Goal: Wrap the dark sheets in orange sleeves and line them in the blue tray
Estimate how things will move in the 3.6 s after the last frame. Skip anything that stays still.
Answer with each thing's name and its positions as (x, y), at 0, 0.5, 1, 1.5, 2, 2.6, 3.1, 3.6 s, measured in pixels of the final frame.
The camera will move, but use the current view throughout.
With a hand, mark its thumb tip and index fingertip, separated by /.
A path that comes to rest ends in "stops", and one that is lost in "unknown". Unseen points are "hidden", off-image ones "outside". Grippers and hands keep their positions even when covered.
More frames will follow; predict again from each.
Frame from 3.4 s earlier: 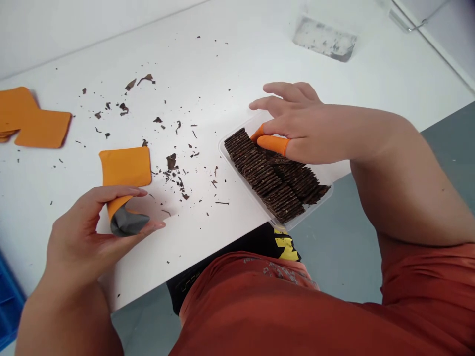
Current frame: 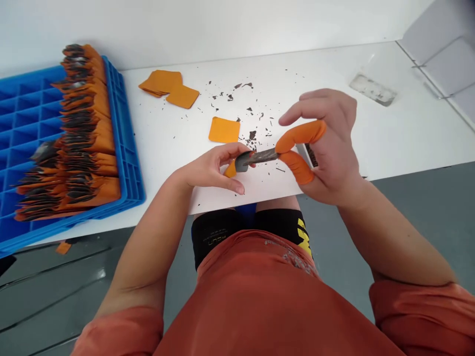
orange sleeve with silver lining: (237, 164) (235, 175) (239, 179) (243, 167) (246, 167) (24, 144) (59, 150) (37, 149)
dark pressed sheet: (261, 156) (246, 174) hidden hidden hidden hidden hidden hidden
left hand: (248, 196)/(252, 163) (245, 205)/(255, 173) (240, 202)/(258, 172) (248, 171)/(249, 168) (248, 171)/(250, 173) (14, 128)/outside (59, 145)/(78, 155) (30, 150)/(42, 155)
right hand: (283, 150)/(270, 148) (261, 169)/(256, 168) (253, 179)/(252, 176) (254, 171)/(260, 170) (254, 172)/(253, 171) (245, 179)/(250, 156) (245, 181)/(246, 164) (245, 180)/(246, 161)

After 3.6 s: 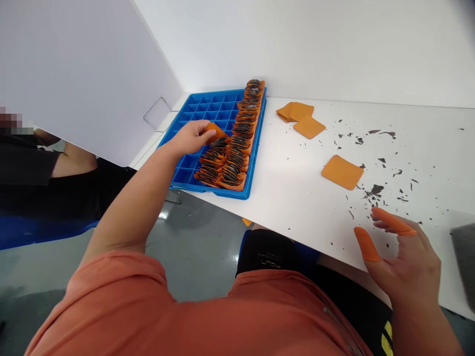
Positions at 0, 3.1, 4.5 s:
orange sleeve with silver lining: (343, 172) (343, 172) (401, 215)
left hand: (214, 132)/(215, 136) (240, 133)/(222, 137) (401, 223)/(382, 205)
right hand: (355, 228)/(370, 210) (356, 224)/(352, 212) (409, 233)/(430, 221)

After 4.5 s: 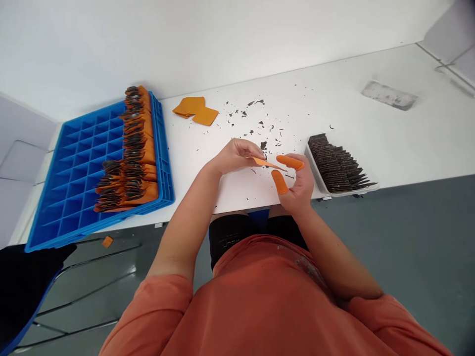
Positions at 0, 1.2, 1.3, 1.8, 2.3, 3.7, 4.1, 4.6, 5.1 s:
orange sleeve with silver lining: (266, 163) (268, 153) (267, 154) (266, 150) (277, 170) (273, 153) (263, 157) (255, 155) (256, 159)
left hand: (264, 169)/(259, 162) (262, 147)/(259, 137) (268, 159)/(268, 138) (267, 154)/(260, 152) (282, 185)/(288, 157) (286, 171)/(276, 148) (282, 168)/(265, 140) (275, 168)/(263, 141) (269, 171)/(267, 142)
right hand: (274, 172)/(277, 159) (269, 164)/(273, 167) (267, 165)/(270, 166) (273, 163)/(282, 146) (270, 164)/(283, 170) (273, 161)/(274, 163) (293, 180)/(298, 161) (350, 129)/(336, 146) (342, 130)/(327, 146)

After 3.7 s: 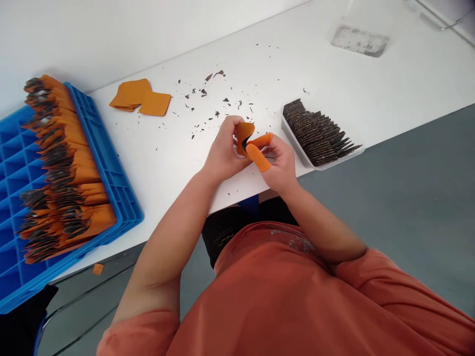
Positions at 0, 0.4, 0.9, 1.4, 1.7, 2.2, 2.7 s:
orange sleeve with silver lining: (244, 136) (234, 144) (226, 142) (229, 146) (230, 146) (225, 136) (230, 135)
left hand: (264, 155)/(246, 130) (259, 152)/(231, 123) (251, 154)/(229, 124) (246, 158)/(235, 124) (247, 159)/(235, 125) (247, 150)/(231, 120) (246, 151)/(234, 123)
right hand: (245, 147)/(247, 149) (271, 167)/(271, 142) (325, 89)/(312, 114) (316, 93)/(302, 116) (315, 92)/(315, 112) (322, 113)/(316, 118) (345, 152)/(334, 130)

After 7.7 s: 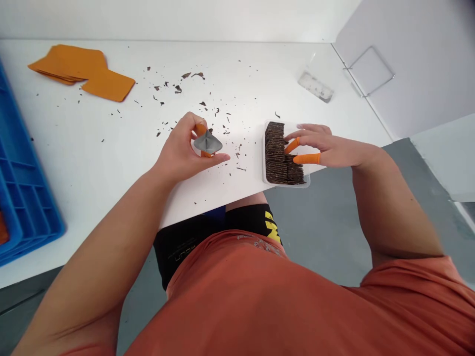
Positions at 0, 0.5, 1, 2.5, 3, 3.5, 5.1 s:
orange sleeve with silver lining: (207, 142) (208, 140) (214, 144) (229, 167) (220, 170) (193, 189) outside
dark pressed sheet: (292, 156) (298, 137) (218, 158) hidden hidden hidden hidden
left hand: (226, 158)/(201, 138) (225, 159)/(203, 136) (230, 167)/(210, 143) (233, 179)/(253, 165) (217, 176)/(238, 161) (191, 197)/(202, 183) outside
right hand: (291, 161)/(287, 159) (307, 137)/(305, 134) (229, 152)/(224, 157) unknown

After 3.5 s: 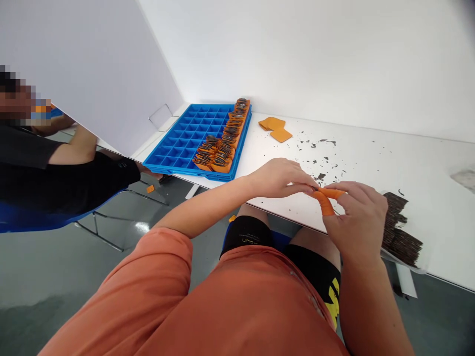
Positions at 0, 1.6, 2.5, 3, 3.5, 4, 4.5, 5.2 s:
orange sleeve with silver lining: (312, 190) (208, 129) hidden hidden hidden hidden hidden hidden
left hand: (313, 191)/(317, 191) (201, 126)/(199, 124) unknown
right hand: (321, 193)/(322, 195) (289, 205)/(289, 201) (286, 205)/(286, 206) (286, 205)/(286, 205) (286, 202)/(286, 203) (287, 200)/(287, 196) (274, 200)/(285, 188) (283, 196)/(288, 189)

